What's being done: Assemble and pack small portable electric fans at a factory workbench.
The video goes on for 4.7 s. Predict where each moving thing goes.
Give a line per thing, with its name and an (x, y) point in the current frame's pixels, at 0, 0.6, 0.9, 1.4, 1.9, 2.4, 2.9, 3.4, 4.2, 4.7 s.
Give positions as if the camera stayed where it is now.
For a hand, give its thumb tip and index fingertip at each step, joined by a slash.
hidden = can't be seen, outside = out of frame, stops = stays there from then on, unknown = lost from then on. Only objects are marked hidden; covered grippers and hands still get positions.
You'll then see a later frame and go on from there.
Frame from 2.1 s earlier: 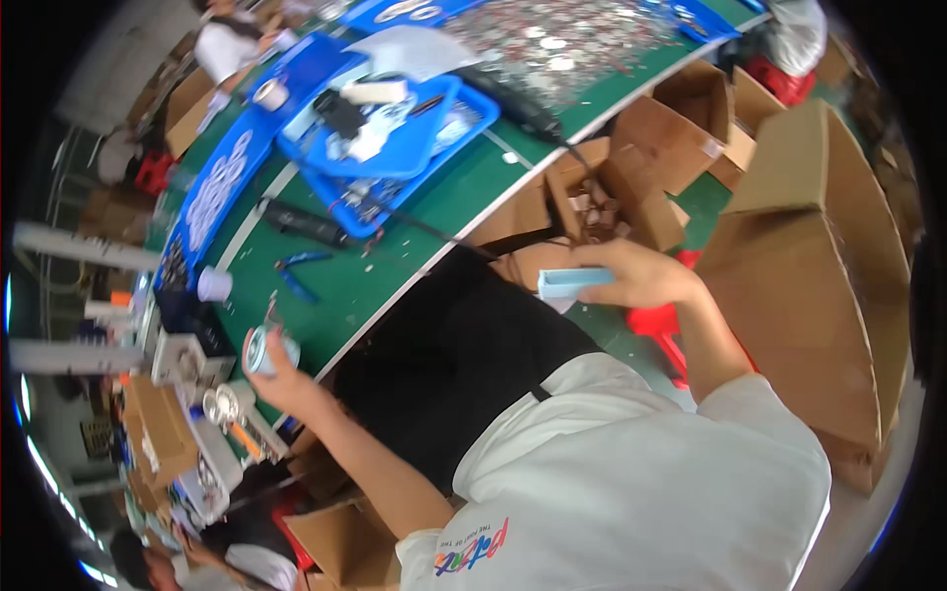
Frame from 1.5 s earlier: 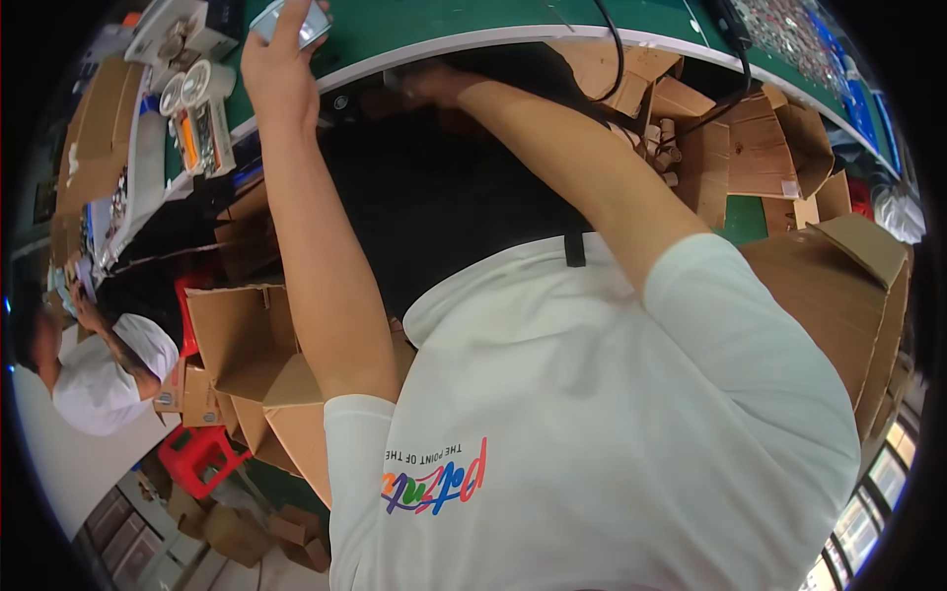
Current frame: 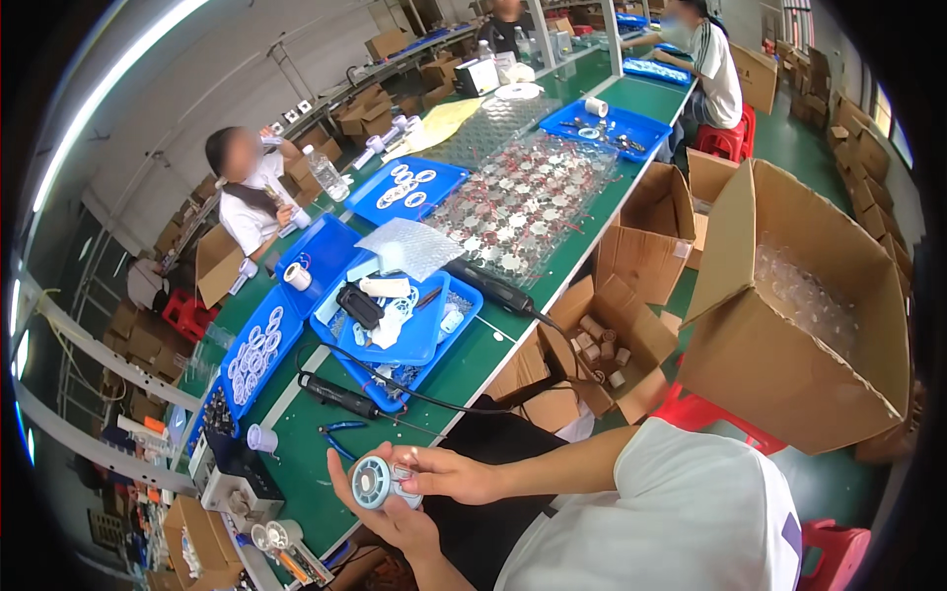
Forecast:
light blue fan head housing: (383, 482) (401, 485) (397, 459) (297, 522) (309, 542) (324, 485) hidden hidden (321, 481) (326, 483)
clear plastic fan sleeve: (400, 485) (418, 486) (426, 449) (443, 517) (442, 532) (803, 224) (730, 248) hidden hidden hidden
light blue grille ring: (370, 482) (382, 485) (371, 465) hidden hidden hidden hidden hidden (305, 480) (311, 481)
left hand: (384, 499)/(334, 453) (399, 503)/(373, 451) (386, 477)/(366, 429) (278, 537)/(275, 500) (292, 548)/(288, 528) (309, 482)/(303, 482) (295, 488)/(293, 496) (305, 487)/(303, 487) (308, 475)/(301, 467) (314, 474)/(309, 469)
right hand: (401, 484)/(372, 470) (430, 511)/(377, 463) (420, 476)/(389, 437) (460, 529)/(426, 503) (463, 550)/(437, 526) (790, 263)/(789, 213) (737, 267)/(734, 243) (755, 222)/(755, 208) (443, 493)/(433, 489) (474, 455)/(480, 457)

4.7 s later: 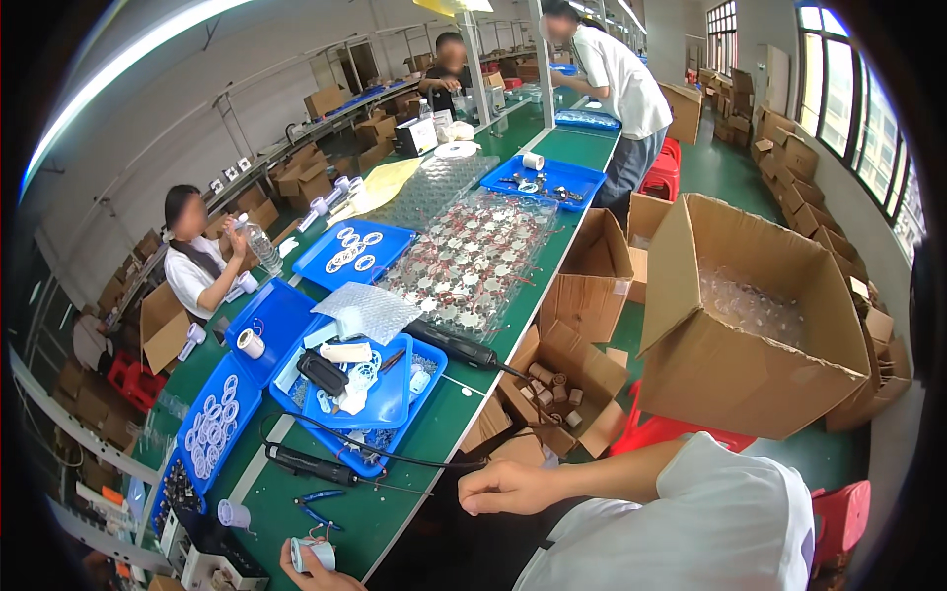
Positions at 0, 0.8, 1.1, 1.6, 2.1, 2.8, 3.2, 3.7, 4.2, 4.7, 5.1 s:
light blue fan head housing: (312, 556) (315, 566) (333, 572) (319, 572) (419, 563) (427, 559) (415, 555) (419, 533) (441, 534) stops
light blue grille ring: (296, 556) (299, 567) (316, 573) (301, 573) (406, 559) (419, 555) (412, 551) (412, 524) (441, 526) (444, 502) (446, 483)
metal cooling plate with wires: hidden hidden hidden hidden (404, 560) (417, 555) (412, 550) (411, 523) (441, 525) stops
left hand: (299, 548)/(290, 543) (300, 561)/(288, 552) (320, 567)/(303, 556) (316, 563)/(292, 548) (439, 552)/(407, 540) (438, 554)/(408, 540) (442, 547)/(394, 535) (445, 530)/(392, 506) (471, 525)/(392, 498) (478, 522)/(417, 494) (476, 524)/(422, 494)
right hand: (467, 508)/(472, 509) (498, 435)/(527, 434) (499, 444)/(539, 443) (482, 465)/(515, 466) (456, 537)/(460, 513) (454, 558)/(449, 548) (447, 541)/(448, 534) (451, 517)/(451, 513) (448, 555)/(412, 514) (446, 538)/(437, 520) (441, 469)/(440, 479)

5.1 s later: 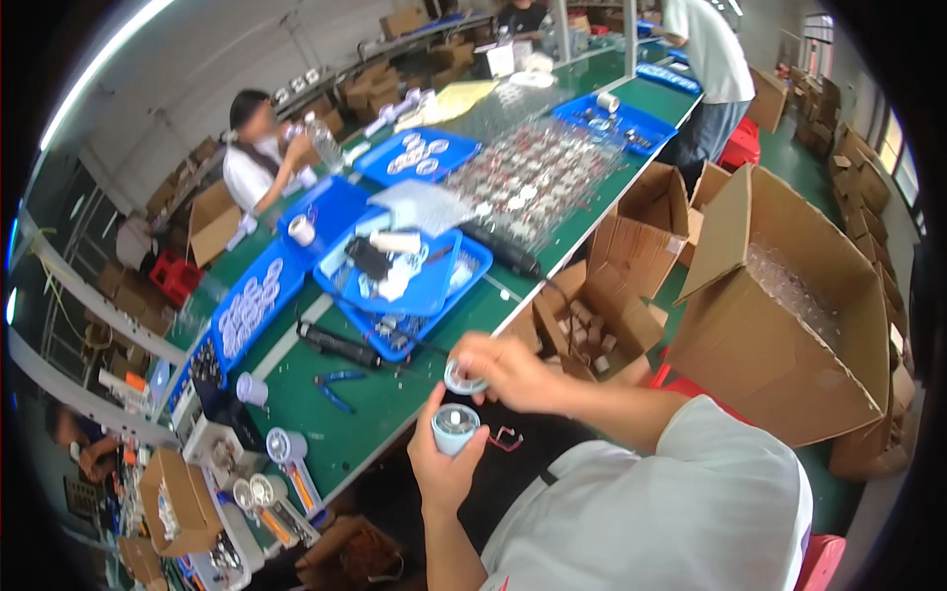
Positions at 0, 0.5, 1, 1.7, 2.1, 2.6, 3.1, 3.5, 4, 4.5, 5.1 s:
light blue fan head housing: (454, 430) (337, 437) (350, 430) (340, 388) (336, 382) (340, 400) (384, 439) (385, 432) (406, 424) (378, 453) (334, 450)
light blue grille ring: (465, 375) (481, 371) (472, 463) (415, 456) hidden hidden hidden hidden hidden hidden hidden
metal cooling plate with wires: (454, 420) (332, 430) (346, 421) hidden hidden hidden (379, 429) (382, 423) (403, 413) (482, 300) (563, 106)
left hand: (484, 428)/(439, 385) (354, 428)/(319, 409) (365, 421)/(329, 405) (354, 386)/(319, 389) (357, 382)/(323, 384) (361, 399)/(324, 392) (405, 450)/(371, 394) (410, 430)/(367, 398) (432, 419)/(396, 391) (391, 440)/(374, 418) (333, 435)/(309, 434)
right hand: (463, 359)/(460, 372) (474, 371)/(462, 366) (469, 471)/(455, 468) (420, 461)/(414, 457) (375, 435)/(368, 430) (449, 441)/(471, 441) (425, 412)/(430, 412) (420, 430)/(418, 421) (443, 412)/(443, 410) (500, 286)/(503, 288) (561, 104)/(562, 101)

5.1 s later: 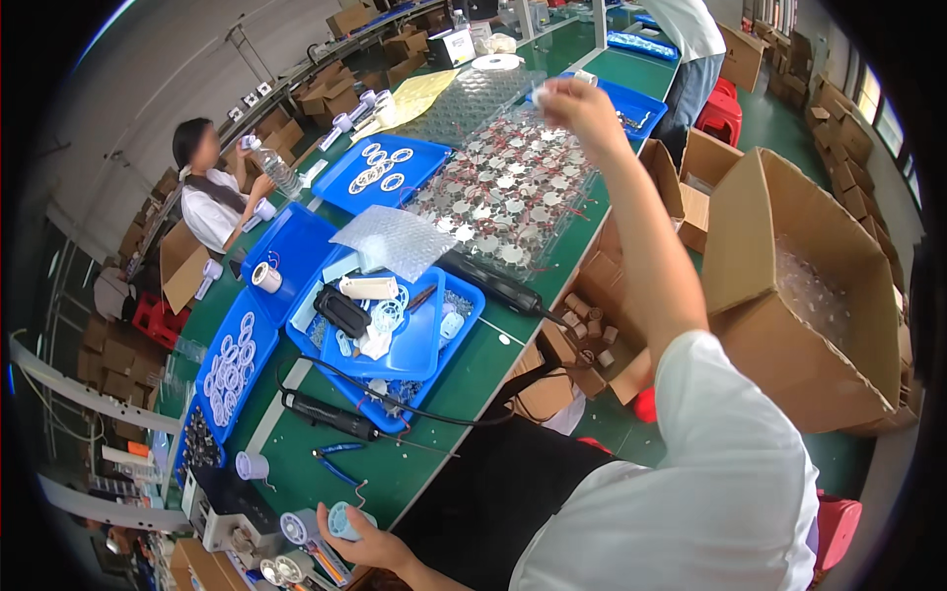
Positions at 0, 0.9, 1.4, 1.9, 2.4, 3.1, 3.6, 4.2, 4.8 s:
light blue fan head housing: (349, 522) (348, 527) (350, 520) (391, 527) (459, 548) hidden hidden hidden hidden
left hand: (344, 510)/(320, 508) (345, 512)/(318, 524) (353, 507)/(326, 514) (399, 528)/(351, 497) (464, 557)/(419, 536) outside/(468, 580) outside/(441, 574) (265, 514)/(256, 511) (327, 531)/(318, 541)
right hand: (540, 95)/(540, 90) (516, 104)/(519, 99) unknown

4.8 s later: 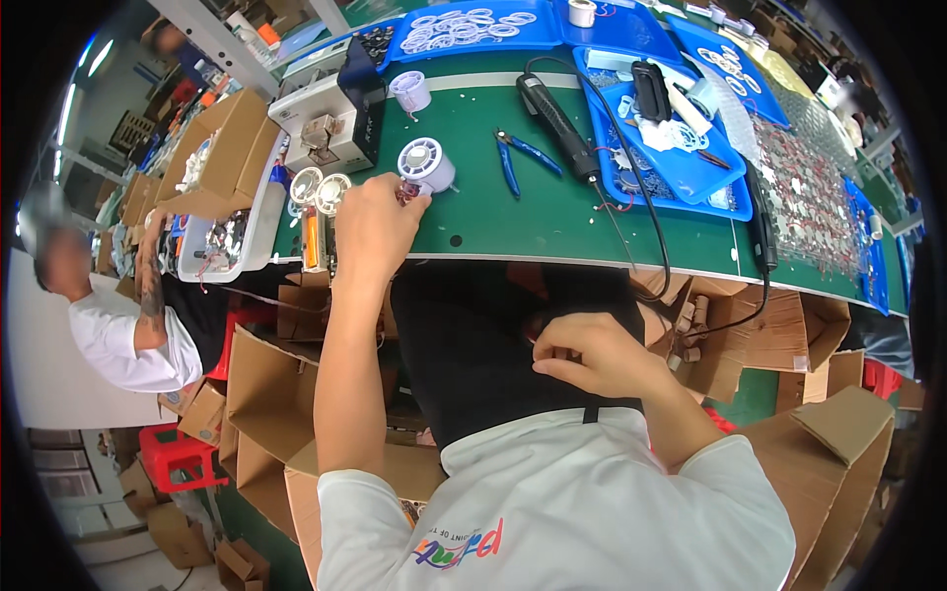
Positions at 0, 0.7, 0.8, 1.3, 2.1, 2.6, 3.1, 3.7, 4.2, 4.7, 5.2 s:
lavender fan with orange battery: (414, 180) (418, 173) (401, 175) (439, 187) (462, 209) (488, 234) (489, 241) (518, 220) (505, 221) (505, 212) (538, 198)
left hand: (423, 199)/(397, 200) (404, 157)/(389, 156) (392, 157)/(382, 158) (418, 173)/(420, 174) (428, 211)/(478, 198) (445, 219)/(506, 226) (460, 223)/(507, 256) (497, 220)/(537, 228) (481, 226)/(505, 236) (459, 180)/(492, 187) (526, 188)/(538, 210)
right hand: (542, 367)/(548, 359) (545, 423)/(544, 401) (556, 429)/(553, 406) (506, 317)/(527, 280) (484, 256)/(505, 232) (512, 222)/(522, 220) (557, 206)/(562, 218) (532, 277)/(535, 228) (512, 330)/(502, 236) (507, 301)/(504, 221) (522, 282)/(528, 215)

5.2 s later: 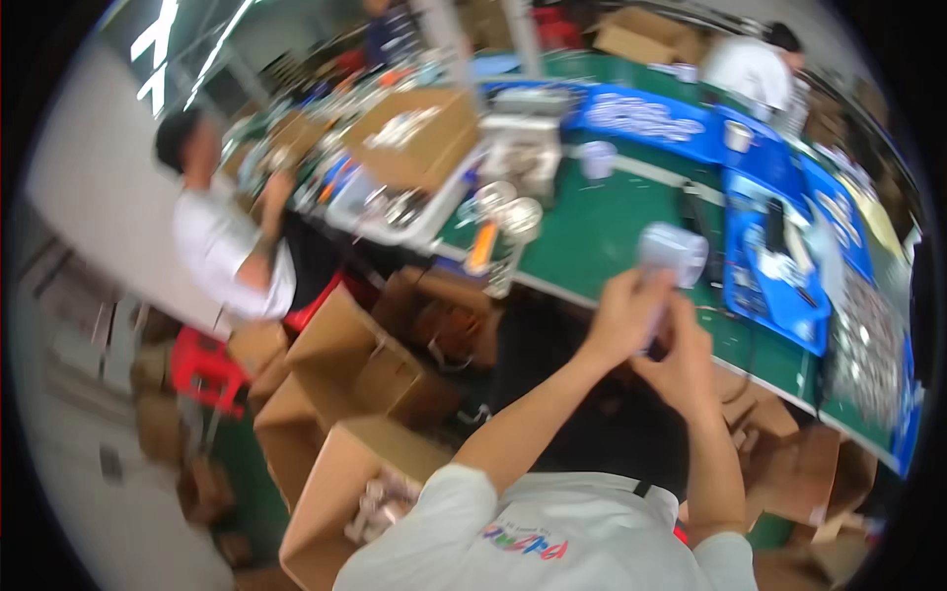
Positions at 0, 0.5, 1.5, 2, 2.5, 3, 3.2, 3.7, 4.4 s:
lavender fan with orange battery: (664, 284) (647, 273) (622, 276) (612, 274) (608, 277) (610, 276) (608, 282) (634, 279) (602, 289)
left hand: (657, 273)/(659, 294) (646, 263)/(650, 282) (622, 268)/(628, 286) (609, 264)/(622, 288) (604, 264)/(616, 287) (605, 271)/(617, 293) (607, 273)/(616, 295) (626, 274)/(621, 300) (594, 269)/(615, 292)
right hand: (631, 348)/(653, 295) (624, 341)/(645, 275) (598, 343)/(621, 281) (589, 346)/(609, 280) (585, 349)/(602, 288) (590, 349)/(606, 292) (588, 350)/(606, 294) (596, 350)/(620, 294) (583, 359)/(598, 295)

